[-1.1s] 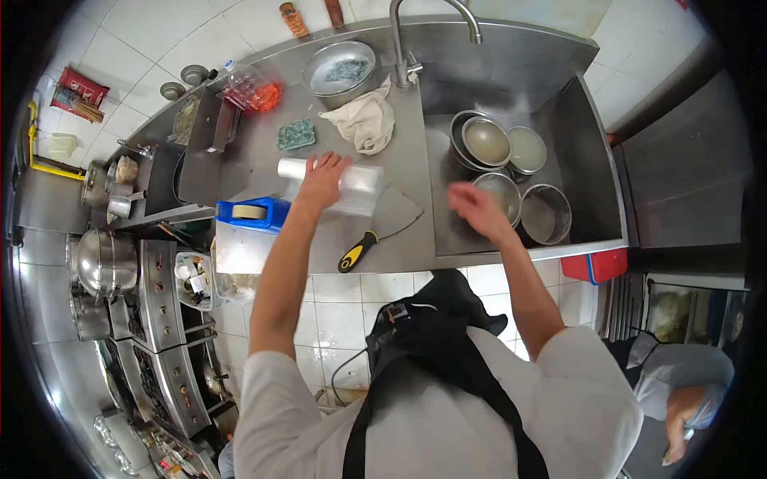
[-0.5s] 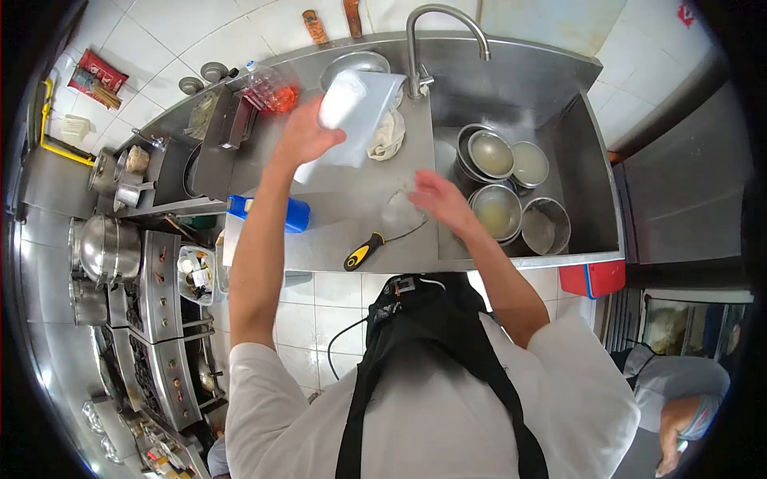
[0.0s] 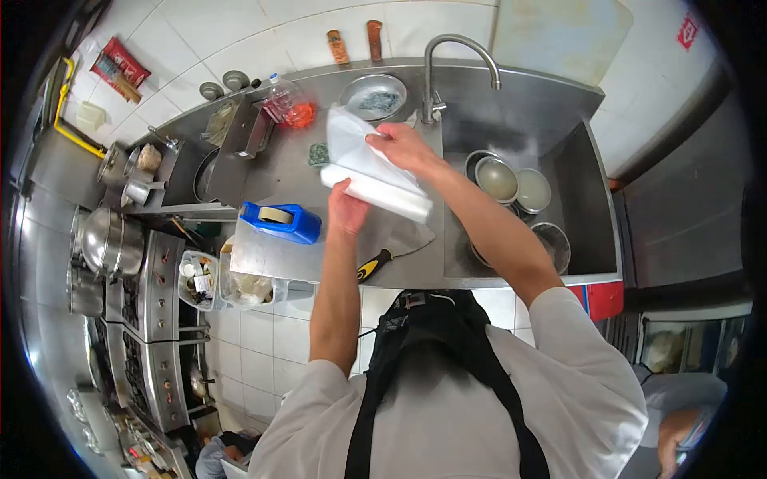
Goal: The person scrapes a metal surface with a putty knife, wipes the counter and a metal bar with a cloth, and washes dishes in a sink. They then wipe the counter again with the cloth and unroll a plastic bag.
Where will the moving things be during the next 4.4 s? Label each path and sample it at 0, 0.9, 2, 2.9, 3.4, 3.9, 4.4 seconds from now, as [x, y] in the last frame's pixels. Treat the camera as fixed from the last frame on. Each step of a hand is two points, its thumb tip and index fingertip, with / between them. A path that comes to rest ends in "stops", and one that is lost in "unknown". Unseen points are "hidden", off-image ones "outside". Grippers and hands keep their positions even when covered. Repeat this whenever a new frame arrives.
roll of translucent white plastic bags: [376, 192] [369, 213] [350, 219] [330, 223] [348, 263] [348, 296] [285, 326]
left hand: [348, 179]/[359, 167] [364, 206]/[381, 206] [336, 223]/[358, 215] [332, 201]/[345, 195] [345, 239]/[349, 217] [324, 264]/[354, 241] [247, 300]/[265, 269]
right hand: [370, 140]/[378, 144] [701, 105]/[684, 93] [470, 134]/[474, 144] [646, 112]/[650, 140] [678, 109]/[673, 110] [536, 155]/[512, 121] [386, 256]/[352, 189]

